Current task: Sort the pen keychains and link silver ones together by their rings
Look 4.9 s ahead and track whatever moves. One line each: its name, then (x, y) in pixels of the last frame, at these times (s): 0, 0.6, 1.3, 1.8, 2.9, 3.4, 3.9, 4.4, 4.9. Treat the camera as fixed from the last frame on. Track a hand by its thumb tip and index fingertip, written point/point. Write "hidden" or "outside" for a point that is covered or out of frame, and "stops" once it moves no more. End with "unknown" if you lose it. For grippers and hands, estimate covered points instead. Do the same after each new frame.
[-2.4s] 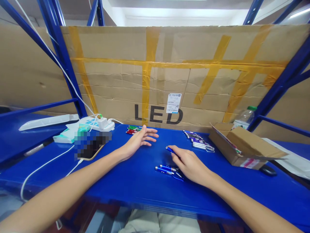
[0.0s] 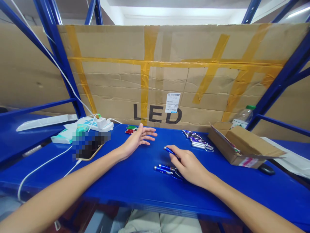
blue pen keychain: (170, 151) (167, 156) (173, 147) (169, 150) (164, 163) (168, 164) hidden hidden hidden
bunch of blue pen keychains: (164, 170) (164, 170) (164, 170) (164, 170) (164, 170) (166, 170) (162, 168) (149, 149) (133, 139)
left hand: (145, 122)/(156, 131) (145, 121)/(155, 131) (144, 121)/(155, 130) (145, 121)/(155, 130) (160, 147)/(161, 148) (165, 181)/(169, 168) (165, 174)/(169, 167) (147, 150)/(148, 147) (126, 141)/(129, 139)
right hand: (169, 153)/(163, 150) (168, 159)/(161, 155) (172, 151)/(166, 145) (170, 154)/(164, 150) (166, 162)/(165, 163) (174, 148)/(170, 148) (174, 149)/(170, 148) stops

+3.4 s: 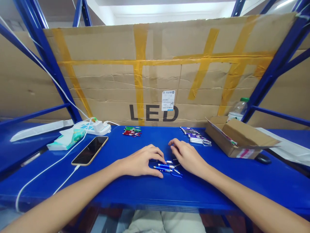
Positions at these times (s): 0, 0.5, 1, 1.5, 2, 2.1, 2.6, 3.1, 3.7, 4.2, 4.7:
bunch of blue pen keychains: (165, 168) (161, 166) (148, 148) (131, 140) (129, 138) (131, 138) (132, 137) (133, 136) (131, 136) stops
left hand: (164, 179)/(168, 166) (164, 172)/(168, 165) (145, 150)/(146, 146) (124, 142)/(128, 141) (123, 139)/(127, 136) (124, 139)/(128, 136) (128, 137)/(129, 135) (131, 137)/(131, 133) (145, 139)/(146, 128) (150, 145)/(153, 138) (152, 148)/(155, 142)
right hand: (172, 146)/(169, 146) (172, 147)/(169, 146) (172, 147)/(169, 147) (172, 148)/(169, 148) (171, 147)/(169, 147) (171, 147)/(169, 147) (173, 144)/(171, 144) (182, 135)/(179, 135) (195, 142)/(193, 136) (195, 142)/(194, 137) (197, 142)/(195, 139)

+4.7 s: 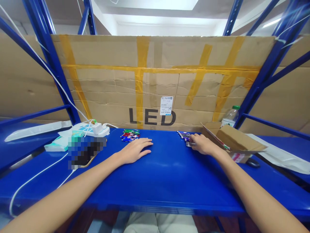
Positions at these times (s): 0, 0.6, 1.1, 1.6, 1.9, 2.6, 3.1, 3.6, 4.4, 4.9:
bunch of silver pen keychains: (190, 144) (191, 144) (188, 145) (182, 145) (177, 145) (160, 155) stops
left hand: (150, 151)/(153, 145) (151, 152)/(154, 146) (151, 152)/(156, 146) (152, 152)/(157, 145) (152, 152)/(156, 145) (157, 162)/(156, 155) (155, 160)/(155, 155) (155, 159)/(154, 155) (154, 160)/(155, 153) (154, 160)/(153, 155)
right hand: (193, 146)/(191, 143) (195, 147)/(191, 142) (191, 147)/(189, 145) (183, 145)/(185, 146) (178, 147)/(178, 147) (161, 160)/(158, 156) (165, 159)/(164, 156) (165, 158)/(163, 156) (164, 158)/(164, 157) (164, 161)/(165, 161)

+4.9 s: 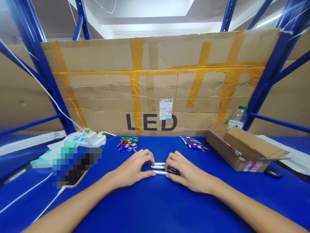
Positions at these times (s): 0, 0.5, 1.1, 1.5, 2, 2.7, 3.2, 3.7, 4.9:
silver pen keychain: (160, 172) (159, 174) (156, 167) (154, 162) (155, 161) (154, 160) (158, 157) (158, 158) (158, 160)
left hand: (155, 174)/(154, 168) (157, 178)/(155, 174) (157, 169)/(157, 167) (155, 163)/(154, 162) (154, 162)/(157, 161) (155, 162)/(158, 160) (161, 160)/(162, 157) (159, 162)/(160, 158) (159, 163)/(160, 160)
right hand: (167, 174)/(167, 175) (167, 175)/(167, 176) (165, 168)/(165, 168) (167, 161)/(164, 165) (168, 163)/(158, 158) (166, 165)/(161, 163) (167, 161)/(166, 163) (167, 162)/(169, 165) (167, 164)/(169, 171)

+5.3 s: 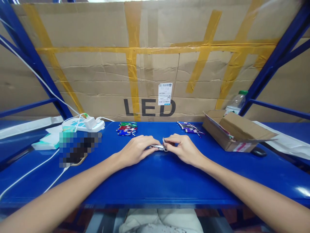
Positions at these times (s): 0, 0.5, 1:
right hand: (163, 143)/(164, 149) (172, 151)/(178, 157) (169, 155)/(186, 156)

